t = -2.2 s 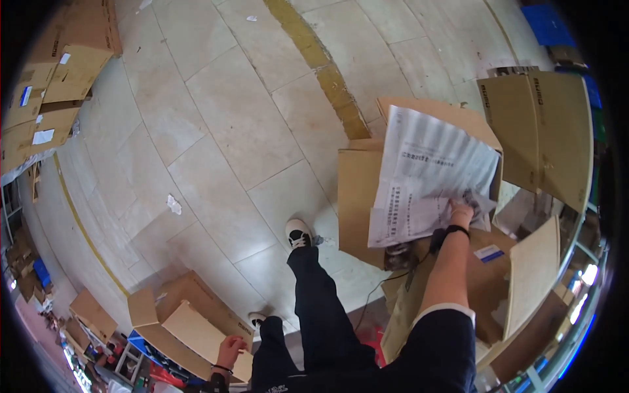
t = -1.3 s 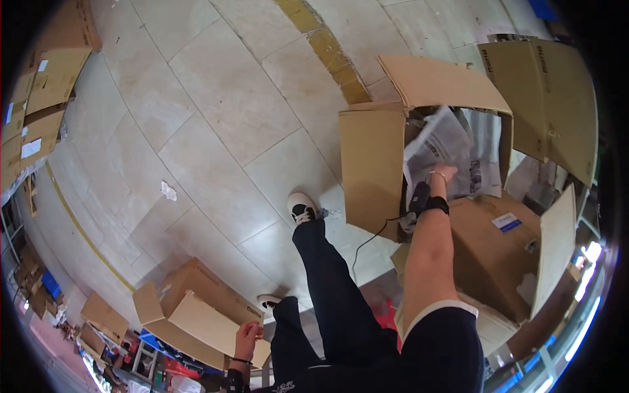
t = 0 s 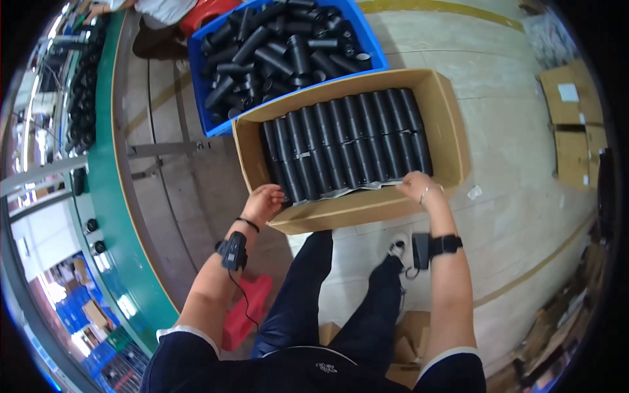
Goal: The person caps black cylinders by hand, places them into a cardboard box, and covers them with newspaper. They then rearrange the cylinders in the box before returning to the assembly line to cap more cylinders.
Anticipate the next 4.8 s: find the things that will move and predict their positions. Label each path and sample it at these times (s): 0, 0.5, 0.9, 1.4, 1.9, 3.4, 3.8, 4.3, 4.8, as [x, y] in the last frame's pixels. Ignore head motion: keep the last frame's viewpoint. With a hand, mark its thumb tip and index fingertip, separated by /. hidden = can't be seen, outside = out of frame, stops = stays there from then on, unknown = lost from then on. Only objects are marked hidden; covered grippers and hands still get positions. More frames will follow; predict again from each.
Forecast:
bunch of black cylinders: [349, 167] [338, 171] [332, 172] [344, 173] [339, 175] [335, 179] [334, 179] [336, 178] [339, 177]
left hand: [278, 188]/[282, 188] [288, 181]/[274, 179] [293, 180]/[278, 179] [305, 181]/[296, 171] [310, 180]/[302, 175] [310, 183]/[322, 178] [306, 184]/[320, 179] stops
right hand: [401, 188]/[407, 183] [398, 157]/[407, 146] [393, 162]/[400, 146] [391, 161]/[403, 150] [372, 163]/[381, 151] [363, 159]/[356, 163] [365, 161]/[353, 169] [377, 156]/[357, 168] [383, 151]/[362, 163]

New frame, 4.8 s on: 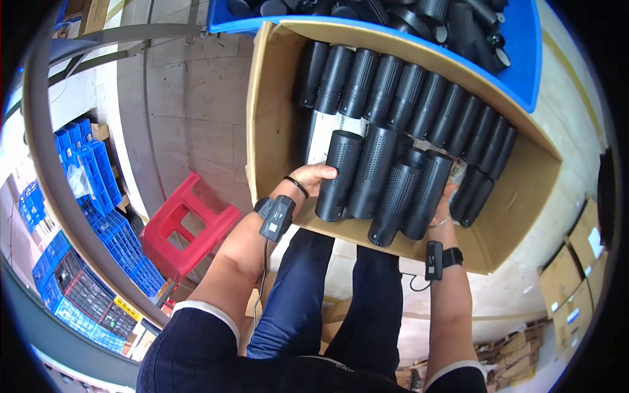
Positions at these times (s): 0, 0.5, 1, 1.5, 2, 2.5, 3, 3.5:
bunch of black cylinders: [384, 183] [367, 333] [85, 366] [75, 303] [86, 292] [87, 287] hidden hidden
black cylinder: hidden hidden hidden hidden [79, 284] [79, 284] [59, 351] [103, 383]
black cylinder: hidden hidden hidden hidden hidden [111, 323] [91, 367] [91, 367]
black cylinder: hidden hidden hidden hidden hidden [46, 236] [41, 329] [41, 329]
left hand: [331, 174]/[354, 169] [263, 320]/[316, 299] [94, 356]/[94, 341] [92, 321]/[91, 307] [105, 325]/[111, 308] [114, 315]/[122, 312] [85, 351]/[78, 331] [102, 383]/[100, 372]
right hand: [454, 186]/[416, 172] [525, 333]/[440, 284] unknown

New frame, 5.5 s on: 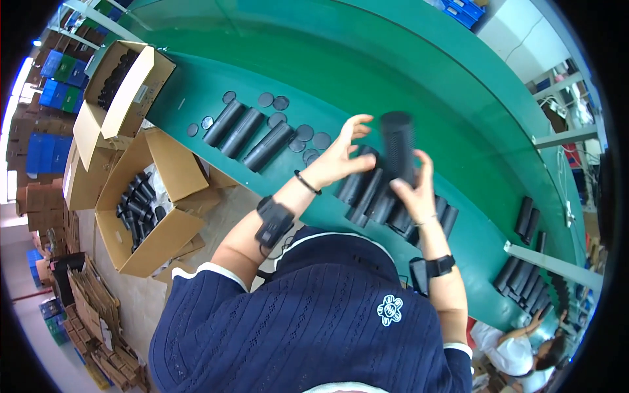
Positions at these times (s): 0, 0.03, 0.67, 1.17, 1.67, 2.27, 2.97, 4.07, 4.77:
black cylinder: [398, 149] [421, 143] [482, 162] [512, 187] stops
black cylinder: [355, 177] [355, 177] [375, 179] [400, 173] [391, 169] [388, 170] [384, 171] [420, 185] [476, 165]
black cylinder: [384, 199] [384, 199] [384, 199] hidden hidden hidden hidden hidden [407, 191]
left hand: [379, 166]/[374, 129] [377, 160]/[368, 135] [370, 199]/[378, 170] [374, 172]/[393, 143] [372, 148]/[390, 135] [393, 182]/[397, 145] [392, 194]/[397, 153] [419, 211]/[432, 173] [404, 194]/[400, 162]
right hand: [393, 183]/[411, 151] [414, 177]/[429, 152] [471, 172]/[482, 164] [397, 199]/[407, 163] [392, 201]/[413, 167] [381, 205]/[407, 170] [395, 195]/[405, 158] [393, 203]/[402, 177] [465, 173]/[478, 173]

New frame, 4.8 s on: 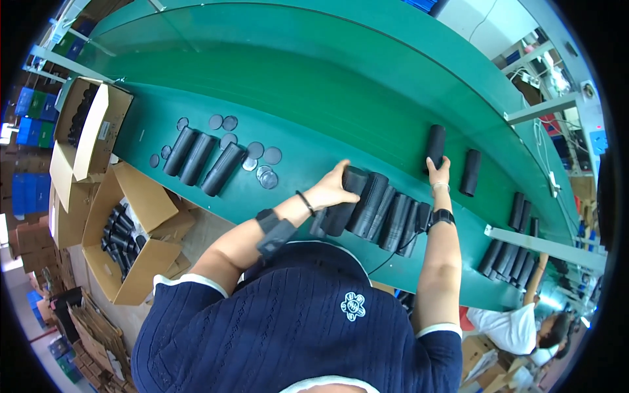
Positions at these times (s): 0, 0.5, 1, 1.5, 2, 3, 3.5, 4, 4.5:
black cylinder: [343, 201] [293, 219] [369, 140] [400, 133] stops
black cylinder: [320, 222] [320, 215] [321, 206] [322, 183] [314, 179] [388, 120] stops
black cylinder: [368, 204] [368, 204] [368, 204] [368, 204] [368, 204] [325, 192] [325, 153] [360, 93] [360, 93]
black cylinder: hidden hidden hidden hidden hidden [361, 192] [361, 192] [361, 192] [329, 199]
left hand: [356, 196]/[347, 164] [340, 221]/[344, 188] [339, 181]/[321, 162] [331, 200]/[331, 169] [299, 165]/[318, 151] [333, 213]/[341, 182] [311, 162]/[308, 140] [282, 182]/[286, 178] [330, 212]/[334, 180]
right hand: [425, 157]/[441, 154] [338, 205]/[335, 168] [382, 155]/[402, 138] [378, 165]/[381, 146] [336, 206]/[337, 170] [340, 208]/[338, 177] [326, 175]/[341, 147] [368, 146]/[385, 131] [340, 197]/[337, 178]

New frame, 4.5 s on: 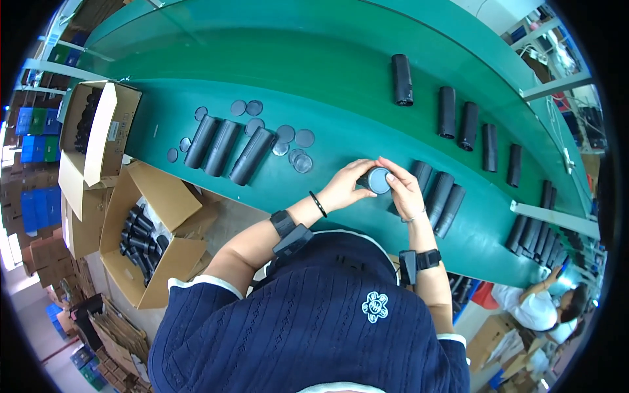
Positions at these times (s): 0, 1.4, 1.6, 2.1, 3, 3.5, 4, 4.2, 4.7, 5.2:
black cylinder: [375, 180] [350, 90] [355, 79] [385, 67] stops
black cylinder: [416, 182] [399, 178] [412, 170] [395, 156] [387, 157] [326, 68] [345, 49] stops
black cylinder: [436, 198] [436, 198] [436, 198] [436, 198] [436, 198] [434, 194] [390, 155] [378, 162] [360, 122] [295, 55]
black cylinder: [449, 211] [449, 211] [449, 211] [449, 211] [449, 211] [449, 211] [449, 211] [449, 211] [449, 211] [415, 172]
left hand: [374, 194]/[377, 161] [361, 108]/[345, 93] [360, 92]/[333, 76] [393, 179]/[405, 147] [379, 184]/[383, 152] [333, 88]/[311, 69] [384, 184]/[396, 146] [374, 194]/[389, 158] [364, 141]/[351, 114] [303, 60]/[282, 43]
right hand: [386, 178]/[381, 159] [392, 190]/[412, 168] [397, 190]/[415, 167] [379, 190]/[393, 163] [387, 166]/[388, 164] [428, 194]/[455, 178] [384, 182]/[399, 157] [396, 181]/[392, 170] [418, 177]/[425, 168] [400, 192]/[415, 172]

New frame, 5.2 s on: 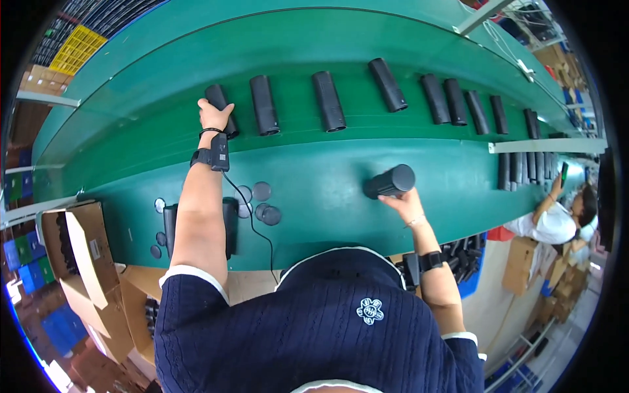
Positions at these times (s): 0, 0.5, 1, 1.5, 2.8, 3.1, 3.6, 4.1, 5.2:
black cylinder: [222, 111] [239, 119] [239, 119] [239, 119] hidden hidden hidden hidden hidden
black cylinder: [389, 183] [339, 194] [334, 209] [261, 159] hidden hidden hidden hidden hidden
left hand: [233, 105]/[206, 97] [346, 201]/[340, 170] [344, 202]/[343, 182] [272, 146]/[247, 128] [400, 257]/[399, 257] [405, 241]/[405, 235] [402, 230]/[402, 221] [406, 235]/[410, 226] [411, 262]/[417, 242]
right hand: [382, 200]/[389, 174] [348, 206]/[351, 174] [350, 189]/[341, 179] [361, 192]/[353, 184] [364, 309]/[364, 307] [384, 301]/[385, 300] [396, 292]/[397, 299] [403, 287]/[402, 291] [405, 283]/[404, 281]

